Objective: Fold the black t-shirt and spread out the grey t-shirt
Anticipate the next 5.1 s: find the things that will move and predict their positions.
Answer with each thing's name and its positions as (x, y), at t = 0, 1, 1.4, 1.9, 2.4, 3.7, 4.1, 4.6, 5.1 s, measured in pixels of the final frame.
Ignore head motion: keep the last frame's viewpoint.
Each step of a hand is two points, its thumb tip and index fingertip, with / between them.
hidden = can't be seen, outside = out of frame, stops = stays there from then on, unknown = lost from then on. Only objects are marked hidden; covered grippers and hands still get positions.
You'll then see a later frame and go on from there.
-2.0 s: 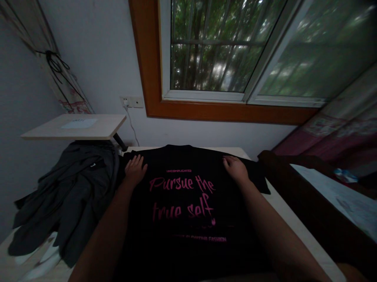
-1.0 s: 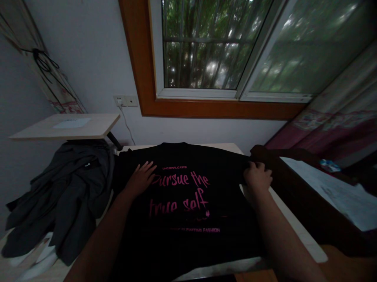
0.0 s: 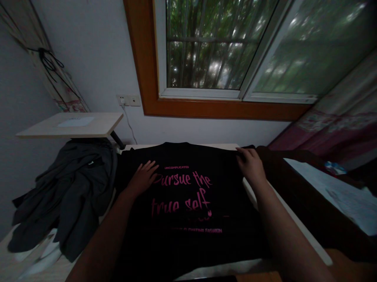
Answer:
right hand: (239, 157)/(236, 148) (204, 169)/(202, 160) (200, 175)/(193, 169) (226, 183)/(224, 176) (238, 185)/(233, 181) (209, 162)/(208, 153) (211, 165)/(212, 158) (214, 164)/(214, 160) (221, 167)/(222, 162)

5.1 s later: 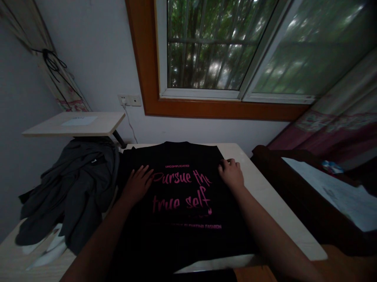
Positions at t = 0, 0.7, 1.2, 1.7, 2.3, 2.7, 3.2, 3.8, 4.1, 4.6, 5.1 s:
black t-shirt with pink lettering: (181, 215) (180, 215) (180, 216) (186, 217) (188, 219) stops
left hand: (152, 180)/(154, 171) (138, 191)/(142, 181) (137, 191)/(140, 180) unknown
right hand: (221, 165)/(221, 161) (227, 170)/(230, 169) (226, 171)/(229, 167) (233, 171)/(238, 165) (228, 163)/(230, 158) (195, 162)/(195, 160) (177, 175)/(173, 171) (170, 163)/(172, 157) (170, 163)/(171, 154) (181, 160)/(183, 152) (171, 176)/(174, 159)

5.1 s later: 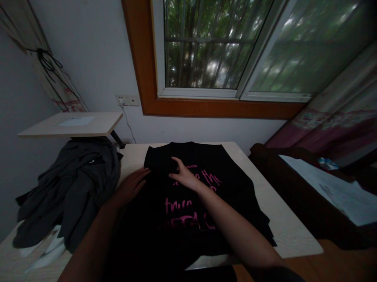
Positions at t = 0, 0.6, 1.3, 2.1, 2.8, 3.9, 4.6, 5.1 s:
black t-shirt with pink lettering: (187, 218) (187, 218) (187, 218) (187, 218) (187, 218) (187, 218) (179, 211) (177, 202)
left hand: (145, 182)/(151, 172) (143, 177)/(146, 169) (158, 164)/(156, 155) (154, 159)/(153, 151) (167, 166)/(168, 156) (145, 162)/(140, 154) (136, 159)/(137, 154) (138, 151)/(138, 148)
right hand: (169, 175)/(172, 159) (173, 180)/(168, 178) (172, 184)/(168, 181) (167, 195)/(162, 191) (170, 194)/(165, 193) (224, 163)/(223, 159) (222, 164)/(218, 161) (217, 153)/(214, 151)

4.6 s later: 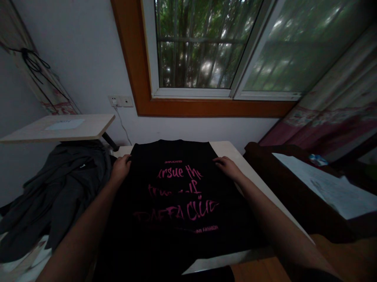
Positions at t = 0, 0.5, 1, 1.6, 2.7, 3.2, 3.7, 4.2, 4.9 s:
black t-shirt with pink lettering: (176, 213) (174, 204) (174, 204) (170, 194) (169, 191) stops
left hand: (130, 162)/(132, 156) (132, 153)/(132, 150) (132, 163)/(133, 159) (129, 154)/(131, 152) (129, 159)/(130, 154) (132, 164)/(135, 157) (130, 161)/(135, 154) (125, 173)/(126, 162) (120, 187)/(123, 178)
right hand: (217, 163)/(213, 161) (212, 153)/(209, 150) (214, 157)/(212, 154) (212, 154)/(208, 153) (213, 151)/(210, 151) (212, 151)/(210, 151) (211, 149)/(209, 147) (214, 163)/(213, 155) (221, 181)/(217, 173)

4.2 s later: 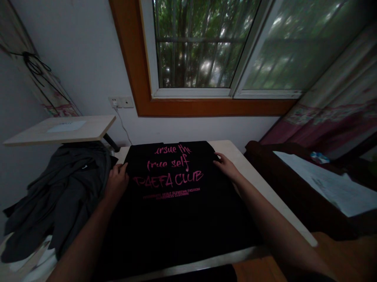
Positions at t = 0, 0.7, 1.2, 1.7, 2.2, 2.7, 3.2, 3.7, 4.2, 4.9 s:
left hand: (126, 173)/(127, 163) (122, 187)/(124, 178) (121, 193)/(123, 183) (129, 173)/(129, 166) (131, 164)/(129, 158) (131, 161)/(130, 155) (130, 165)/(128, 158) (129, 164)/(130, 156) (121, 178)/(123, 170) (119, 192)/(118, 180)
right hand: (214, 162)/(214, 154) (222, 180)/(218, 172) (232, 193)/(224, 184) (217, 163)/(215, 157) (209, 156)/(209, 150) (208, 153)/(209, 148) (211, 156)/(211, 150) (211, 154)/(210, 148) (225, 165)/(223, 162) (225, 178)/(225, 169)

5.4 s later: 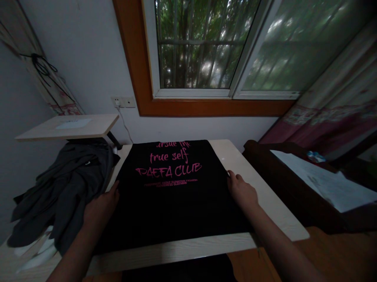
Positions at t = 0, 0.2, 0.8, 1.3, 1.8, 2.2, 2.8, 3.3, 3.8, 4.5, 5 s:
left hand: (117, 194)/(118, 183) (120, 189)/(120, 180) (161, 166)/(158, 158) (141, 167)/(139, 159) (126, 167)/(126, 160) (126, 171)/(126, 162) (123, 180)/(122, 171) (121, 186)/(120, 177) (120, 190)/(120, 179) (121, 191)/(120, 181) (122, 195)/(120, 184)
right hand: (227, 178)/(228, 171) (227, 175)/(226, 168) (173, 163)/(174, 155) (200, 159)/(200, 153) (216, 158)/(215, 155) (217, 161)/(217, 156) (219, 166)/(219, 160) (220, 170)/(221, 165) (222, 173)/(223, 167) (222, 180)/(222, 171) (229, 185)/(228, 176)

